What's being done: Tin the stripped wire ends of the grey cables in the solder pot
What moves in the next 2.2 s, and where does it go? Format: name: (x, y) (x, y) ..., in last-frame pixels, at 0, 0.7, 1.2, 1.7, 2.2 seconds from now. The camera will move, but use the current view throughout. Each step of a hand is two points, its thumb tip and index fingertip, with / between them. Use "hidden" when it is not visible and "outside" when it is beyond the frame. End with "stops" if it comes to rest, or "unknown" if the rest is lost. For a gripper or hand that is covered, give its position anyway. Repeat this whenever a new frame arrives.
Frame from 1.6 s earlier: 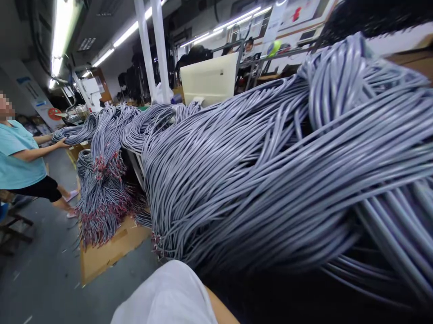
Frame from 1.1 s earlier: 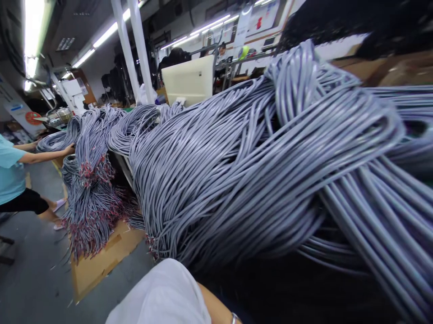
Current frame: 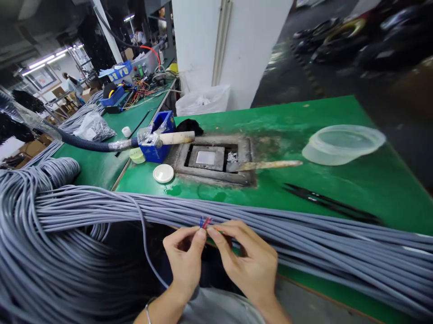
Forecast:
grey cable with stripped coloured wire ends: (154, 272) (158, 267) (161, 262) (161, 266) (163, 270)
left hand: (206, 229)/(207, 230) (210, 232)/(210, 239) (210, 234)/(210, 244) (213, 235)/(214, 242) (202, 225)/(204, 232)
right hand: (211, 225)/(210, 234) (222, 224)/(219, 236) (227, 231)/(222, 238) (221, 228)/(218, 236) (216, 231)/(211, 234)

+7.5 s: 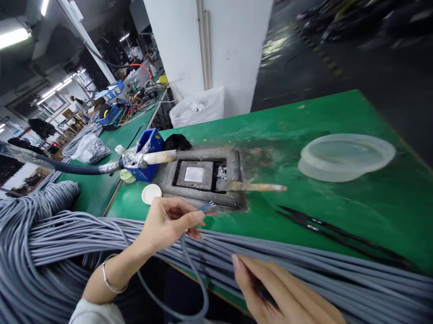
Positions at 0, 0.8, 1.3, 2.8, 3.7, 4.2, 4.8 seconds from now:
grey cable with stripped coloured wire ends: (188, 257) (173, 317) outside outside outside (187, 321) (161, 269)
left hand: (219, 214)/(202, 223) (175, 274)/(175, 265) (189, 291)/(177, 273) (205, 285)/(196, 287) (200, 277)/(198, 280) (202, 273)/(198, 277) (167, 219)/(160, 225)
right hand: (236, 258)/(232, 262) (183, 287)/(186, 260) (200, 280)/(191, 289) (235, 278)/(234, 274) (211, 276)/(211, 291) (213, 264)/(211, 281) (229, 254)/(223, 262)

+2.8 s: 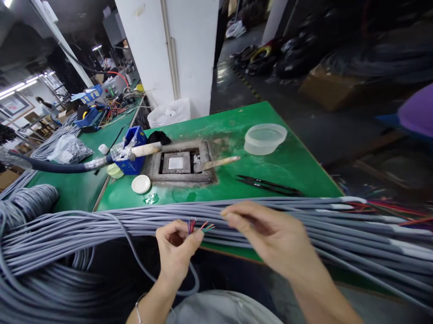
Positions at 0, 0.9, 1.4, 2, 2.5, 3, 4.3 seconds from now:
grey cable with stripped coloured wire ends: (195, 277) (194, 268) (192, 264) (163, 236) (145, 216) (165, 210) (176, 261)
left hand: (203, 227)/(195, 239) (197, 227)/(195, 236) (197, 226)/(195, 232) (163, 194)/(157, 202) (141, 182)/(140, 187) (171, 184)/(162, 192) (188, 222)/(172, 235)
right hand: (224, 208)/(221, 215) (206, 222)/(208, 232) (205, 214)/(206, 226) (215, 206)/(212, 211) unknown

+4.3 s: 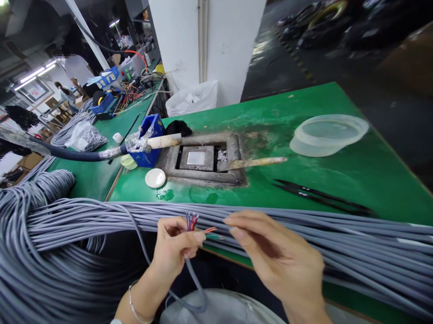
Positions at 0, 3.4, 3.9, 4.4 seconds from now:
grey cable with stripped coloured wire ends: (193, 274) (200, 188) (216, 245) (188, 283)
left hand: (211, 234)/(188, 242) (218, 158)/(207, 164) (243, 209)/(213, 214) outside

